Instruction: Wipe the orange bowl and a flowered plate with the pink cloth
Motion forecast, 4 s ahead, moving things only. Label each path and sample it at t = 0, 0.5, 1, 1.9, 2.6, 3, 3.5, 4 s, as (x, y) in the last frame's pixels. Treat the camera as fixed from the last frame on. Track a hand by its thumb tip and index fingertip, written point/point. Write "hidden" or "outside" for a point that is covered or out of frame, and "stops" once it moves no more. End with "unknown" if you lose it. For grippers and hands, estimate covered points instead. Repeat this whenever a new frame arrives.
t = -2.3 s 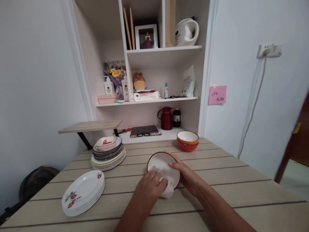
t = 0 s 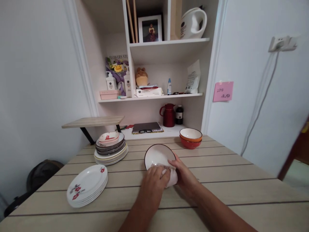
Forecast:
orange bowl with white interior: (160, 160) (164, 163) (164, 162) (165, 164) (172, 155) (163, 170) (163, 166) (160, 162)
pink cloth: (169, 175) (167, 178) (169, 178) (170, 184) (146, 163) (144, 167) (146, 164) (145, 162)
left hand: (164, 175)/(170, 170) (165, 176)/(168, 174) (166, 176)/(170, 174) (165, 182)/(172, 178) (144, 168)/(145, 153) (143, 159)/(142, 150) (148, 159)/(143, 150) (150, 165)/(145, 153)
right hand: (168, 160)/(165, 149) (171, 161)/(168, 147) (170, 161)/(168, 148) (172, 161)/(173, 143) (173, 163)/(170, 156) (166, 173)/(159, 171) (168, 169)/(165, 158) (175, 166)/(161, 153)

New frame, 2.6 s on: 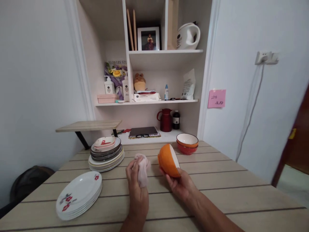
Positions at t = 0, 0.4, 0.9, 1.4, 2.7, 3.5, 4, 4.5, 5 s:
orange bowl with white interior: (169, 161) (160, 177) (160, 173) (156, 168) (161, 172) (161, 172) (162, 170) (154, 170) (159, 172)
left hand: (140, 175)/(141, 160) (139, 165)/(139, 156) (144, 166)/(140, 156) (147, 172)/(142, 159) (139, 180)/(147, 163) (146, 179)/(146, 167) (144, 176)/(145, 169) (139, 173)/(142, 171) (142, 183)/(144, 168)
right hand: (169, 169)/(167, 162) (162, 181)/(155, 178) (165, 176)/(162, 164) (172, 173)/(157, 159) (173, 178)/(161, 161) (165, 167)/(166, 153) (171, 166)/(164, 160) (161, 169)/(161, 159) (171, 173)/(162, 158)

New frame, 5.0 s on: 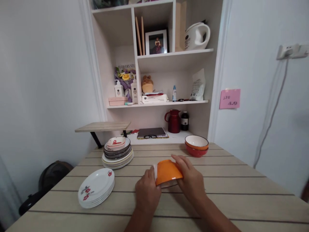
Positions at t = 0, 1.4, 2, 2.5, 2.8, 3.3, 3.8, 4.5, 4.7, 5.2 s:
pink cloth: (155, 171) (154, 170) (147, 167) (156, 171) (157, 172) (149, 169) (155, 169) (157, 203) stops
left hand: (152, 181)/(154, 168) (151, 175)/(154, 162) (150, 174)/(149, 163) (149, 180)/(153, 163) (150, 181)/(155, 162) (152, 175)/(151, 163) (151, 181)/(153, 162) (158, 175)/(156, 166) (158, 176)/(158, 171) (163, 171)/(164, 169)
right hand: (181, 174)/(171, 159) (178, 172)/(170, 164) (171, 168)/(170, 159) (180, 175)/(172, 160) (181, 176)/(172, 163) (171, 167)/(170, 161) (178, 174)/(173, 158) (171, 170)/(170, 161) (171, 175)/(169, 156) (175, 169)/(171, 160)

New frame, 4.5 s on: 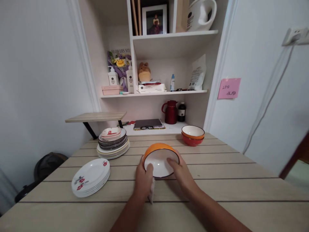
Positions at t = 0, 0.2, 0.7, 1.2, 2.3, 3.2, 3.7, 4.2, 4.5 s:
orange bowl with white interior: (161, 160) (158, 160) (164, 160) (172, 155) stops
pink cloth: (152, 189) (150, 189) (152, 189) (152, 174) (162, 193) (153, 194) (155, 187) (150, 196) (146, 203)
left hand: (153, 164)/(151, 156) (153, 165)/(153, 160) (159, 160)/(160, 158) (154, 157)/(157, 157) (163, 167)/(161, 170) (147, 176)/(146, 177) (153, 162)/(148, 165) (141, 202)/(143, 182) (133, 185)/(140, 183)
right hand: (167, 159)/(166, 150) (166, 163)/(165, 145) (171, 157)/(167, 150) (176, 154)/(173, 151) (179, 152)/(177, 150) (178, 153)/(176, 150) (178, 153)/(175, 150) (177, 154)/(175, 151) (176, 154)/(174, 151)

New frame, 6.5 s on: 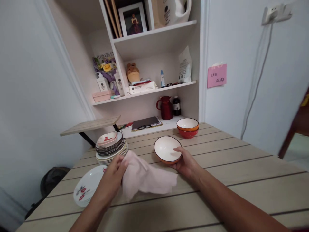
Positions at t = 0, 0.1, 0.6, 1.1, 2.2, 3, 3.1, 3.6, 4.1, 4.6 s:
orange bowl with white interior: (168, 150) (168, 150) (168, 150) (167, 150) (168, 151) (163, 156) (162, 155) (161, 157) (154, 153) (161, 159)
pink cloth: (145, 177) (145, 188) (149, 184) (152, 182) (156, 182) (146, 156) (153, 159) (154, 166) (158, 165) (167, 171)
left hand: (131, 162)/(130, 165) (129, 176)/(127, 178) (140, 169)/(141, 172) (141, 177)/(138, 183) (143, 188)/(144, 186) (149, 168)/(155, 165) (154, 170)/(160, 166) (165, 190)/(163, 162) (155, 168)/(162, 159) (165, 173)/(171, 165)
right hand: (172, 150)/(170, 147) (172, 150)/(171, 147) (172, 151)/(171, 146) (172, 151)/(170, 147) (172, 151)/(170, 147) (166, 152)/(165, 149) (166, 152)/(166, 149) (165, 155)/(163, 147) (163, 155)/(163, 142) (166, 152)/(162, 145)

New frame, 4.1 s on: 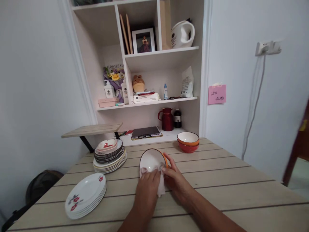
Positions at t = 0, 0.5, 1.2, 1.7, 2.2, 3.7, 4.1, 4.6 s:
orange bowl with white interior: (154, 165) (160, 172) (162, 172) (162, 174) (158, 168) (162, 172) stops
pink cloth: (156, 179) (165, 187) (167, 183) (166, 183) (159, 179) (164, 179) (156, 175) (162, 178)
left hand: (153, 182)/(161, 172) (163, 188)/(170, 180) (166, 197)/(174, 177) (168, 193)/(175, 182) (163, 183)/(167, 178) (169, 188)/(173, 182) (166, 184)/(168, 181) (171, 186)/(174, 180)
right hand: (162, 169)/(164, 154) (166, 166)/(162, 158) (167, 166)/(164, 158) (166, 166)/(164, 159) (163, 170)/(164, 155) (167, 165)/(163, 155) (166, 171)/(164, 154) (166, 167)/(164, 155)

